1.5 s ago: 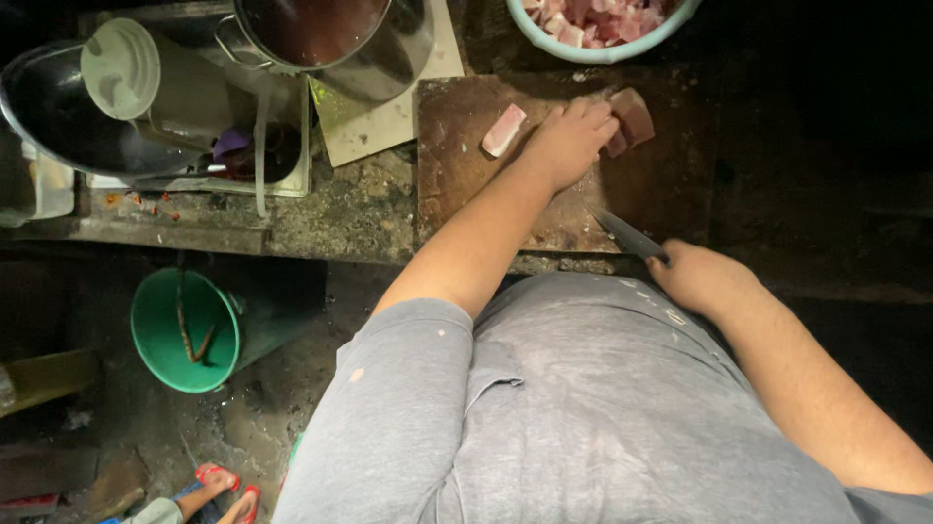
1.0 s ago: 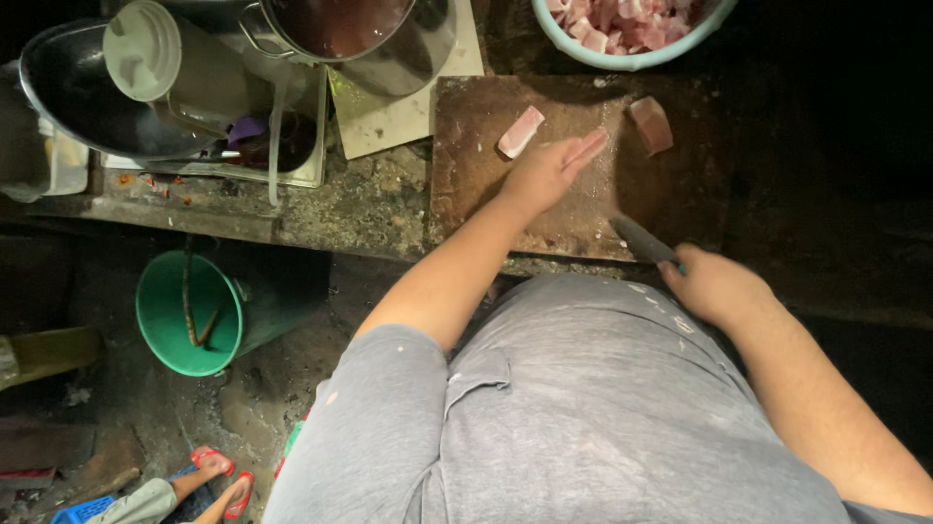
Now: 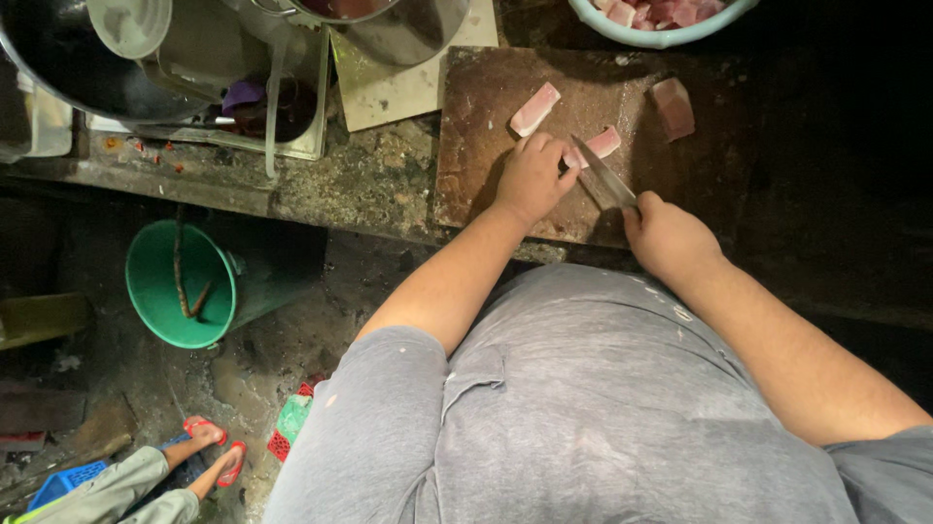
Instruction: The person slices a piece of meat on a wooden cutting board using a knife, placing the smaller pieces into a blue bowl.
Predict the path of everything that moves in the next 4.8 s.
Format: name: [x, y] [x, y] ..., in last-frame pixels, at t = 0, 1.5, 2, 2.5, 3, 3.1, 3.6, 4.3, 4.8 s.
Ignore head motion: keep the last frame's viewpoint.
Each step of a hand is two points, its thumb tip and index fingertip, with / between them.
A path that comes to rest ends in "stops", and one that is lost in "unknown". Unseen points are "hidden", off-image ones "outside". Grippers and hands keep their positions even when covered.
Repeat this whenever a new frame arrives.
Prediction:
kitchen knife: [614, 182] [614, 204] [624, 189] [617, 189] [598, 172] [615, 201] [646, 226] [628, 199] [594, 157]
pink pork strip: [595, 147] [599, 156] [599, 163] [601, 157] [600, 158] [598, 158] [596, 155] [602, 163] [604, 163]
left hand: [575, 166]/[566, 156] [565, 168]/[561, 156] [587, 179]/[576, 174] [586, 177]/[582, 172] [584, 179]/[576, 173] [579, 176]/[574, 168] [593, 178]/[581, 154] [585, 173]/[579, 164] [586, 172]/[579, 170]
right hand: [628, 213]/[645, 223] [632, 234]/[647, 240] [639, 217]/[653, 225] [634, 220]/[648, 226] [616, 200]/[624, 200] [632, 227]/[639, 230] [667, 250]/[679, 258] [645, 228]/[660, 237] [611, 184]/[619, 185]

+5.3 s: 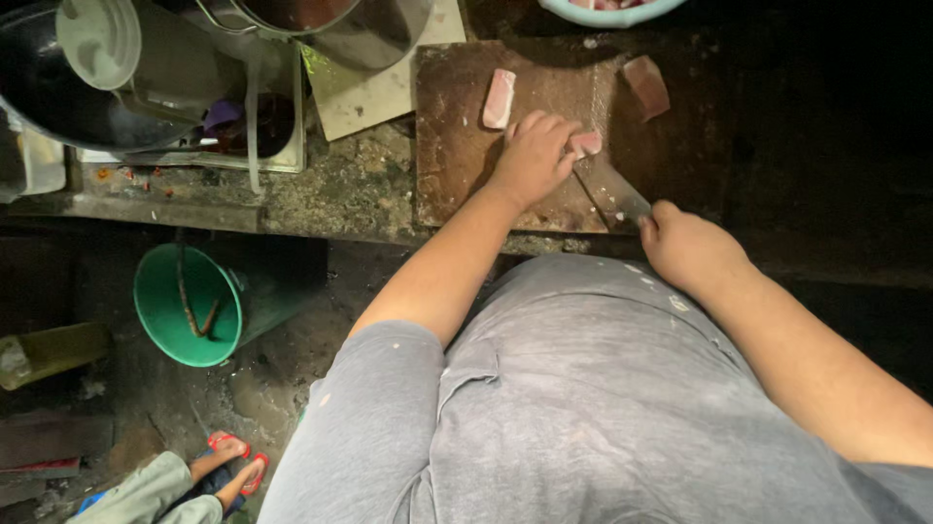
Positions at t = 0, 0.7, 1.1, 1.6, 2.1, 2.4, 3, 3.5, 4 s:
kitchen knife: [625, 196] [614, 179] [578, 139] [625, 214] [619, 170] [616, 174] [618, 193] [629, 212] [630, 208]
pink pork strip: [585, 144] [584, 142] [584, 144] [579, 146] [578, 142] [575, 144] [579, 141] [550, 148] [584, 141]
left hand: [563, 149]/[571, 127] [574, 152]/[565, 151] [573, 151]/[561, 153] [554, 151]/[562, 133] [575, 149]/[563, 138] [576, 146]/[565, 142] [576, 141]/[567, 137] [533, 179]/[528, 139] [584, 146]/[595, 134]
right hand: [643, 219]/[660, 228] [631, 209]/[649, 218] [598, 167]/[607, 166] [649, 238]/[664, 246] [638, 199]/[654, 212] [628, 200]/[646, 212] [636, 218]/[649, 225] [649, 233]/[664, 239] [647, 228]/[660, 232]

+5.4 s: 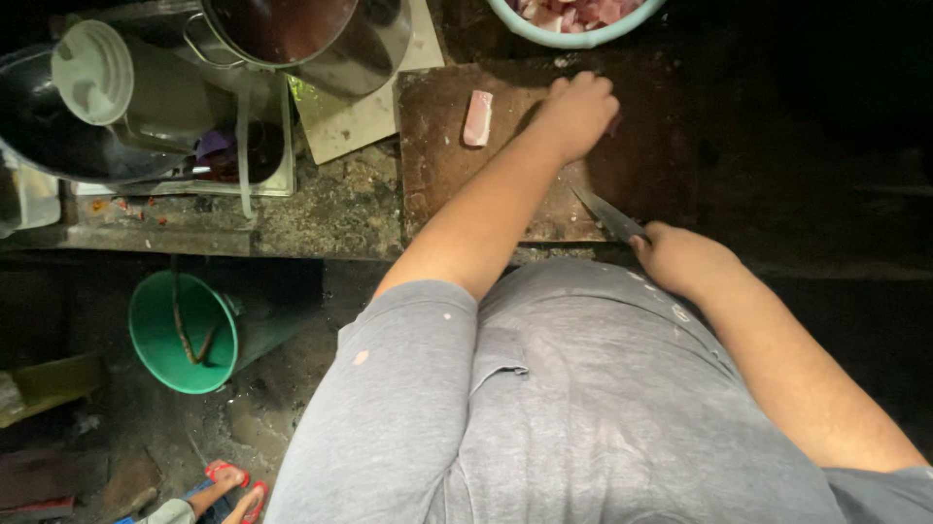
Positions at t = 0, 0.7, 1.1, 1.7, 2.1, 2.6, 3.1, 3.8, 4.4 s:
kitchen knife: [615, 220] [632, 193] [574, 189] [548, 177] [575, 215] [572, 193] [561, 191] [579, 195] [556, 181]
pork strip with white fat: [611, 119] [561, 160] [551, 159] [550, 156] [544, 160] [545, 158] [544, 156] [549, 166] [553, 170]
left hand: [598, 122]/[601, 120] [533, 171]/[559, 156] [533, 178]/[528, 174] [535, 178]/[526, 178] [517, 170]/[521, 160] [539, 182]/[528, 171] [532, 178]/[530, 158] [535, 181]/[536, 151] [538, 178]/[536, 174]
right hand: [631, 240]/[647, 248] [649, 222]/[663, 223] [594, 218]/[611, 224] [563, 200]/[573, 201] [599, 241]/[616, 246] [592, 220]/[608, 228] [582, 211]/[592, 215] [603, 225]/[619, 232] [575, 205]/[588, 209]

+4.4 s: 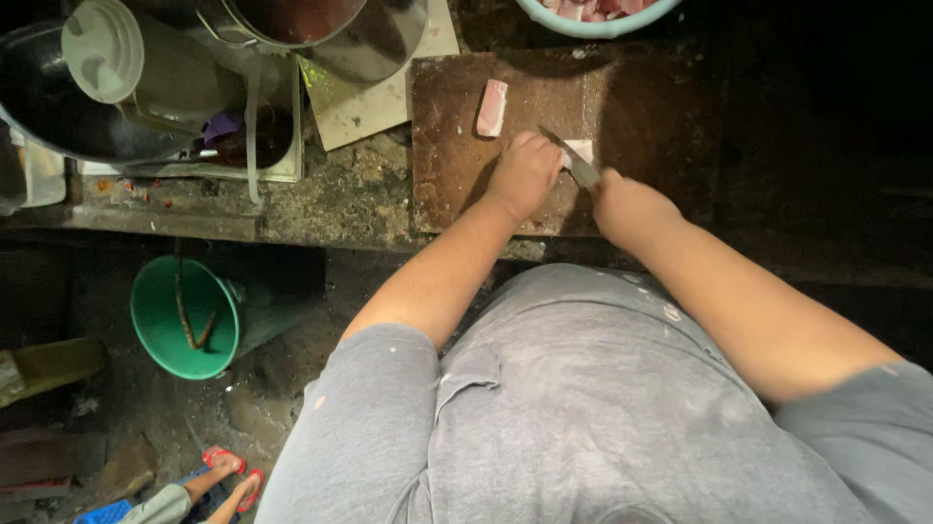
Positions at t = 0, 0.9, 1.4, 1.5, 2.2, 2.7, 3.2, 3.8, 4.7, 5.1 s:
kitchen knife: [579, 164] [608, 185] [582, 162] [597, 186] [614, 183] [611, 190] [637, 194] [624, 185] [637, 215] [639, 218]
left hand: [559, 161]/[557, 157] [567, 164]/[560, 157] [567, 165]/[558, 160] [565, 161]/[560, 148] [578, 169]/[567, 155] [575, 162]/[563, 149] [584, 162]/[576, 148] [579, 159]/[577, 153] [530, 135]/[552, 114] [535, 163]/[521, 113]
right hand: [598, 190]/[610, 195] [629, 219]/[646, 228] [597, 188]/[608, 196] [613, 214]/[624, 219] [633, 215]/[647, 225] [632, 220]/[646, 225] [654, 227]/[669, 238] [644, 217]/[659, 228] [652, 238]/[665, 243] [657, 240]/[673, 243]

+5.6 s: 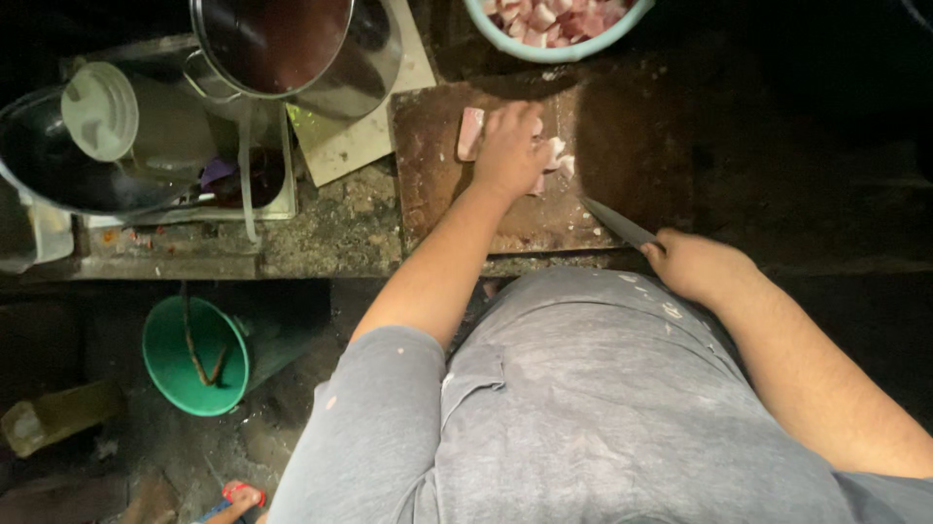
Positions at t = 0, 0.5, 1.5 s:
pork strip with white fat: [551, 157] [545, 169] [546, 12]
left hand: [550, 145]/[540, 111] [550, 192]/[553, 167] outside

